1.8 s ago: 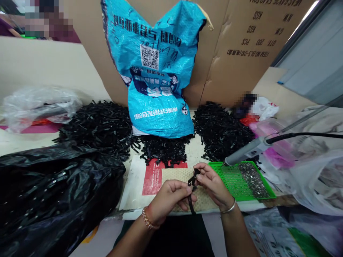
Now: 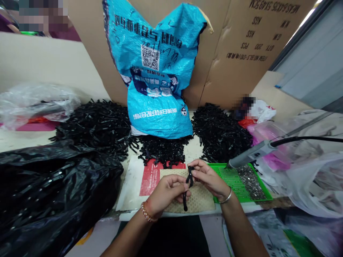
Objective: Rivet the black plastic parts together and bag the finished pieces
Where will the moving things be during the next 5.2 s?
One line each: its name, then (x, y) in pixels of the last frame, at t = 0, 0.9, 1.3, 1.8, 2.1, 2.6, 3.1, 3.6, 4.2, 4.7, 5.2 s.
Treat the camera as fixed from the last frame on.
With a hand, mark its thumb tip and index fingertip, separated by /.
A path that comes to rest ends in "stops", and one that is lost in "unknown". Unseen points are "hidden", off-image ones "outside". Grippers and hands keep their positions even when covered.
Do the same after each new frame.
long black plastic part: (185, 193) (184, 188) (184, 188) (184, 186) (183, 185) (181, 178) (184, 178) (191, 179) (201, 182) stops
short black plastic part: (190, 172) (189, 169) (189, 169) (189, 169) (186, 171) (181, 172) hidden hidden hidden hidden hidden
gray corded electric screwdriver: (250, 153) (250, 153) (250, 153) (250, 153) (250, 153) (250, 153) (250, 153) (250, 153) (263, 147) (251, 148) (249, 148)
left hand: (191, 184)/(191, 185) (189, 179)/(189, 184) (189, 180)/(189, 183) (187, 179)/(186, 179) (186, 178)/(178, 167) (184, 176)/(173, 162) (187, 177)/(185, 178) (197, 174)/(191, 175) (210, 184)/(202, 182) stops
right hand: (192, 172)/(189, 167) (188, 174)/(187, 164) (188, 175)/(187, 164) (187, 176)/(187, 163) (188, 175)/(189, 169) (186, 183)/(187, 177) (187, 186)/(189, 177) (225, 182)/(239, 169) (237, 150)/(239, 146) (230, 151)/(230, 149) (229, 151)/(229, 149)

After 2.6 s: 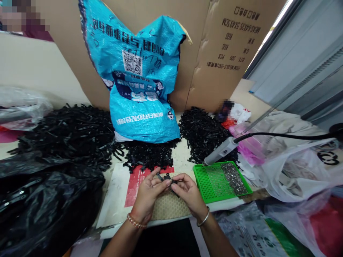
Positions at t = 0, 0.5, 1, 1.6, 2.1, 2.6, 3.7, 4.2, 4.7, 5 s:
long black plastic part: (167, 182) (170, 182) (178, 182) (188, 184) stops
gray corded electric screwdriver: (221, 151) (221, 151) (221, 151) (235, 147) (227, 148) (226, 148) (215, 153) (210, 155) stops
left hand: (170, 180)/(160, 167) (172, 181)/(171, 182) (182, 177)/(178, 178) (196, 185)/(189, 183) stops
right hand: (172, 187)/(173, 181) (174, 190)/(176, 181) (209, 181)/(221, 167) (219, 150)/(221, 146) (213, 151)/(214, 150) (213, 152)/(213, 150) (207, 158)/(205, 155) (205, 159)/(204, 157) (204, 159)/(203, 157) (202, 160)/(201, 158)

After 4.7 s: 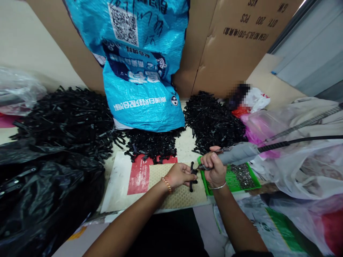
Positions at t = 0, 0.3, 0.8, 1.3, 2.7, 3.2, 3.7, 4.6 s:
gray corded electric screwdriver: (233, 155) (231, 156) (225, 155) (259, 155) hidden hidden (230, 171) (234, 163)
right hand: (213, 153)/(212, 150) (211, 154)/(210, 151) (204, 157)/(204, 156) (229, 150)/(228, 145) unknown

